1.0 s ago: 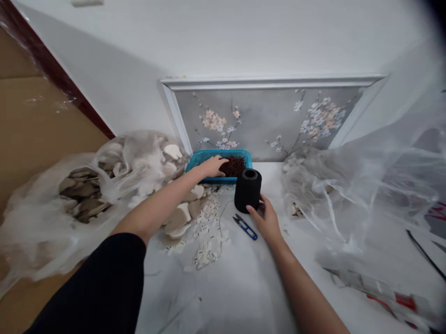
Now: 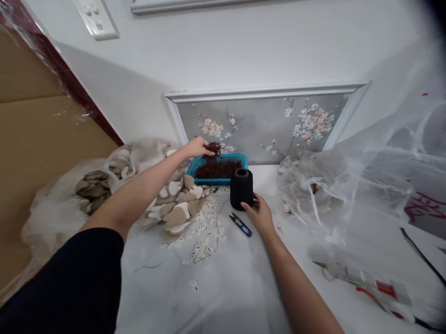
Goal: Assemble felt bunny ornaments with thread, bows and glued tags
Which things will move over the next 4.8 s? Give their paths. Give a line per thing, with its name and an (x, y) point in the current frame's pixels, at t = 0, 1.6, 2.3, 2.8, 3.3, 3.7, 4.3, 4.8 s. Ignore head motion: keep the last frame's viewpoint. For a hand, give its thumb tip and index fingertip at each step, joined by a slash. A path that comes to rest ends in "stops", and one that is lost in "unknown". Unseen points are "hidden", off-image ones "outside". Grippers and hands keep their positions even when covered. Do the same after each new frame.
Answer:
bunch of brown ribbon bows: (214, 149) (227, 199) stops
beige felt bunny: hidden (208, 298) (214, 328) (213, 327) (220, 322) (226, 315) (221, 310) (254, 281)
left hand: (215, 155)/(210, 155) (205, 305)/(200, 292) (158, 303)/(164, 272) (134, 289)/(141, 262) outside outside/(230, 323) (212, 309)/(211, 295) (227, 210)/(224, 205)
right hand: (243, 202)/(251, 193) outside outside/(216, 322) outside outside/(225, 333) outside/(227, 325) (238, 323)/(229, 329) (265, 292)/(261, 298)

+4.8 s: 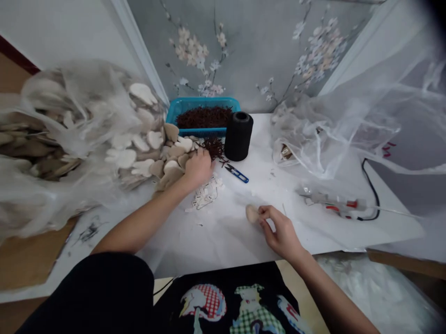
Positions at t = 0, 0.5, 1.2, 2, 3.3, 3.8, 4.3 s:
bunch of brown ribbon bows: (213, 148) (215, 145) (202, 141) hidden (204, 149) stops
beige felt bunny: (252, 214) (235, 180) (224, 170) (234, 157) (218, 237) (218, 232) (224, 221)
left hand: (217, 162)/(213, 158) (216, 152)/(213, 151) (203, 149)/(204, 147) (218, 134)/(214, 140) (218, 223)/(222, 227) unknown
right hand: (262, 220)/(259, 224) (245, 185)/(242, 189) (233, 173)/(233, 176) (238, 160)/(239, 162) (230, 241)/(225, 247) (232, 236)/(226, 243) (238, 225)/(232, 231)

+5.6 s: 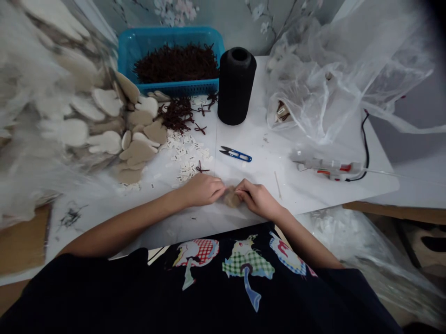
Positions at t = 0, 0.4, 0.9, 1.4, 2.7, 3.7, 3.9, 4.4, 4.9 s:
beige felt bunny: (232, 197) (234, 194) (230, 182) (231, 175) (223, 194) (220, 181) (217, 179) (220, 174) (222, 167)
left hand: (226, 189)/(216, 193) (225, 183)/(214, 191) (226, 192)/(225, 198) (228, 194)/(220, 195) (225, 196)/(215, 184) (220, 186)/(209, 188) (220, 184)/(208, 185) (223, 184)/(204, 182) (207, 144)/(200, 166)
right hand: (239, 192)/(239, 195) (242, 193)/(237, 187) (239, 183)/(237, 184) (236, 177)/(237, 179) (228, 182)/(226, 189) (222, 180)/(221, 185) (219, 183)/(221, 187) (220, 173)/(221, 178) (225, 165)/(225, 170)

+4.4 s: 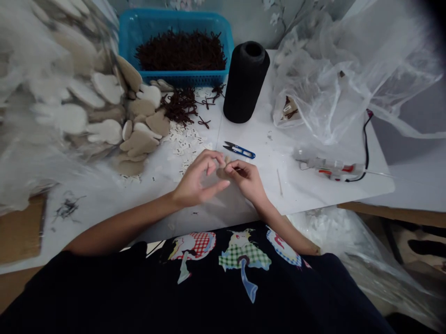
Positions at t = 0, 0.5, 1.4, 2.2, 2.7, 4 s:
beige felt bunny: (224, 169) (226, 162) (227, 151) (237, 182) (234, 186) (263, 120)
left hand: (227, 179)/(209, 176) (216, 136)/(205, 160) (232, 162)/(228, 155) (226, 187)/(232, 190) (225, 192)/(230, 190) (204, 164)/(201, 150)
right hand: (224, 168)/(224, 173) (230, 159)/(228, 165) (234, 151)/(231, 155) (240, 174)/(241, 182) (245, 180)/(242, 185) (236, 154)/(243, 133)

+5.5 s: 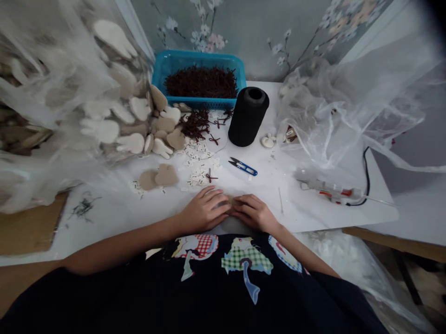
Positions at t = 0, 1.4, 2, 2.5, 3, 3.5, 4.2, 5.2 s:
beige felt bunny: (231, 205) (243, 165) (215, 186) (214, 187) (224, 182) (219, 198) (233, 203) (237, 197)
left hand: (224, 212)/(229, 208) (218, 170)/(220, 170) (210, 190)/(214, 190) (216, 203)/(215, 211) (223, 204)/(222, 209) (223, 204)/(223, 206) (237, 196)/(238, 195) (230, 194)/(222, 198)
right hand: (234, 215)/(231, 214) (253, 174)/(250, 177) (226, 190)/(221, 196) (225, 190)/(224, 194) (235, 187)/(233, 192) (231, 203)/(228, 209) (236, 210)/(233, 211) (245, 197)/(245, 201)

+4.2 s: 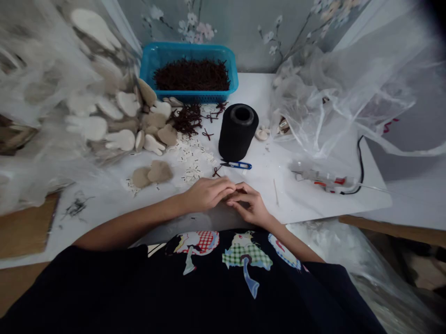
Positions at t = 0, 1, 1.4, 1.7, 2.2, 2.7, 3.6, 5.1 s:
beige felt bunny: (227, 197) (232, 191) (228, 187) (226, 182) (235, 183) (243, 194) (238, 199) (225, 180)
left hand: (230, 189)/(232, 189) (224, 188)/(217, 193) (225, 159)/(215, 179) (221, 146)/(216, 159) (231, 186)/(227, 185) (244, 195)/(238, 191) (239, 204)/(236, 196) (223, 182)/(218, 178)
right hand: (231, 203)/(227, 204) (240, 190)/(239, 195) (234, 186)/(233, 185) (232, 184)/(230, 182) (250, 178)/(241, 180) (255, 195)/(251, 201) (242, 181)/(243, 189) (235, 187)/(236, 195)

